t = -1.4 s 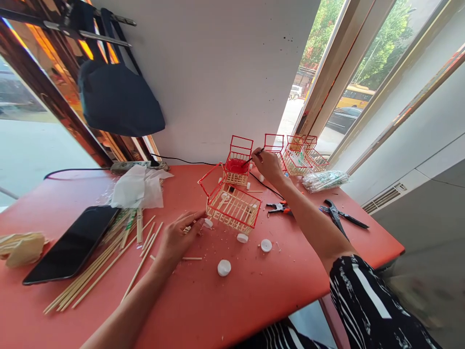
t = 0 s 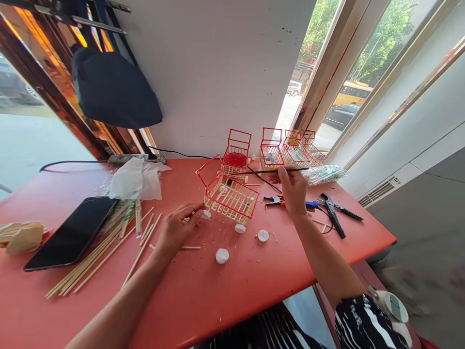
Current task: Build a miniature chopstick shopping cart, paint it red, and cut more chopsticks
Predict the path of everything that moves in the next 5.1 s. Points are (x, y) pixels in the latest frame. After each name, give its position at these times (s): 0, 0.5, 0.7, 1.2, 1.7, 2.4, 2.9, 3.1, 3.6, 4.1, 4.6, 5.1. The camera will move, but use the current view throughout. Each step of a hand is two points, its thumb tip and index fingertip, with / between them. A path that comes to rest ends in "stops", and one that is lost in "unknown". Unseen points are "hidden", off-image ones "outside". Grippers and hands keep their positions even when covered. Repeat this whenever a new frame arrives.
thin dark paintbrush: (276, 171) (259, 168) (260, 168) (256, 169) (259, 170) (262, 157) (261, 158) (262, 157) (261, 162) (263, 167) (266, 178) (266, 183)
right hand: (280, 165)/(277, 170) (264, 163)/(262, 168) (265, 162)/(263, 167) (263, 163)/(262, 168) (264, 165)/(262, 170) (264, 154)/(262, 157) (264, 156)/(262, 159) (265, 155)/(261, 157) (263, 159)/(259, 162) (267, 165)/(263, 169) (270, 177)/(265, 180) (271, 181)/(266, 185)

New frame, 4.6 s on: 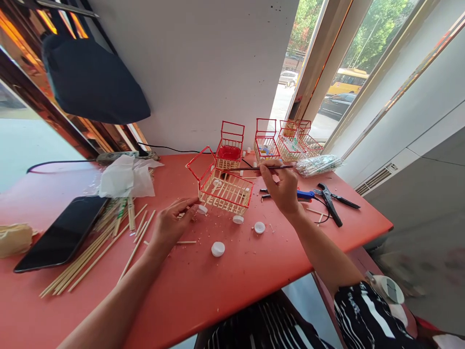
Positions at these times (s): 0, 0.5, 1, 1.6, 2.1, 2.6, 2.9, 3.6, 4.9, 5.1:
thin dark paintbrush: (259, 168) (260, 173) (285, 183) (289, 182) (291, 184) (290, 191) (293, 204) (288, 202) (245, 187) (241, 186)
right hand: (263, 166)/(258, 170) (264, 171)/(260, 174) (288, 181)/(283, 185) (292, 180)/(288, 183) (294, 183)/(289, 186) (293, 192)/(287, 193) (295, 203)/(288, 206) (292, 200)/(287, 203) (247, 186)/(243, 192) (242, 184)/(238, 191)

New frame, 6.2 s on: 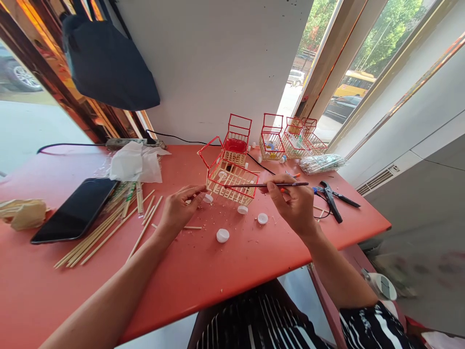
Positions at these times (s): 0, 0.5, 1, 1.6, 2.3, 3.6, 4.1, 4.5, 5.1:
thin dark paintbrush: (266, 185) (274, 135) (264, 137) (256, 138) (270, 135) (261, 165) (270, 173) (285, 178) (299, 183)
right hand: (270, 183)/(265, 187) (274, 131)/(273, 137) unknown

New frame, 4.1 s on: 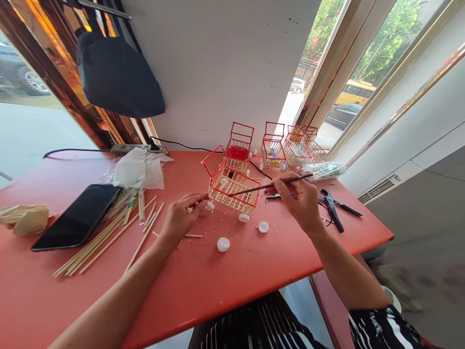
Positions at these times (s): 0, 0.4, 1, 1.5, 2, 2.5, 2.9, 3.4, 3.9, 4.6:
thin dark paintbrush: (272, 185) (287, 191) (301, 196) (284, 141) (258, 138) (254, 142) stops
miniature chopstick cart with red rim: (232, 189) (232, 189) (232, 189) (232, 189) (232, 189) (232, 189) (232, 189) (232, 189) (234, 190) (203, 166)
left hand: (206, 201)/(210, 197) (206, 201)/(211, 196) (206, 201)/(210, 196) (206, 201)/(209, 196) (206, 200)/(208, 196) (205, 199)/(208, 197) (205, 200)/(208, 197) (209, 199)/(207, 194) (218, 195)/(213, 192) (187, 160)/(181, 163)
right hand: (275, 181)/(274, 186) (288, 187)/(286, 190) (303, 191)/(300, 194) (285, 132)/(287, 140) (259, 135)/(260, 138) (251, 138)/(252, 141) (253, 139)/(254, 143) (276, 172)/(277, 175) (256, 193)/(255, 188) (227, 182)/(224, 174)

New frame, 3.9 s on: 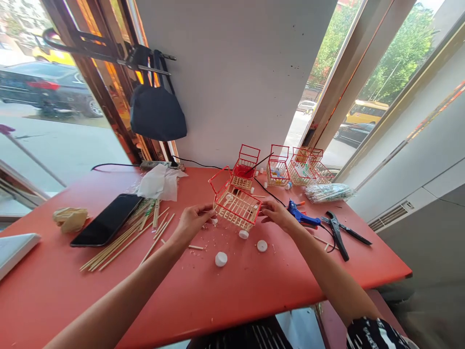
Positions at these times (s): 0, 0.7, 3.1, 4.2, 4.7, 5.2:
miniature chopstick cart with red rim: (236, 207) (210, 183) (210, 176) stops
white plastic bottle cap: (221, 259) (221, 259) (221, 259) (236, 213) (228, 206) (236, 228)
white plastic bottle cap: (262, 246) (262, 246) (262, 246) (250, 230) (255, 225) (252, 227)
left hand: (220, 210)/(217, 207) (197, 177)/(192, 179) (223, 268)/(225, 241) (237, 216)/(239, 215) (232, 209)/(233, 199) (236, 232)/(240, 220)
right hand: (257, 211)/(256, 206) (230, 199)/(228, 191) (319, 344)/(299, 311) (251, 234)/(243, 227) (254, 230)/(249, 222) (250, 232)/(247, 223)

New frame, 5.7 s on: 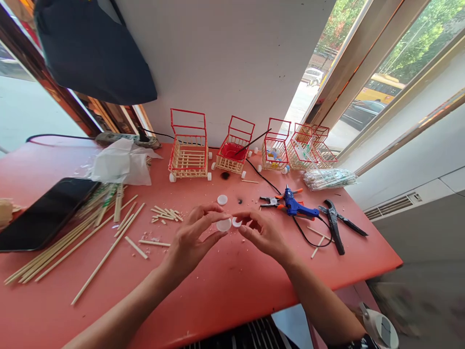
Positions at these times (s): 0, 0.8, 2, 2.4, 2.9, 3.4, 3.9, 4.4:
white plastic bottle cap: (223, 224) (229, 231) (229, 236) (229, 237) (225, 226) (227, 232) stops
left hand: (224, 227)/(229, 218) (230, 233)/(232, 225) (226, 236)/(235, 231) (227, 238)/(235, 232) (231, 233)/(229, 219) (235, 238)/(238, 228) (233, 233)/(233, 223) (236, 230)/(230, 230)
right hand: (237, 226)/(232, 217) (234, 229)/(229, 233) (232, 237)/(224, 226) (230, 240)/(223, 229) (237, 228)/(231, 223) (232, 229)/(233, 239) (231, 230)/(233, 236) (232, 228)/(233, 230)

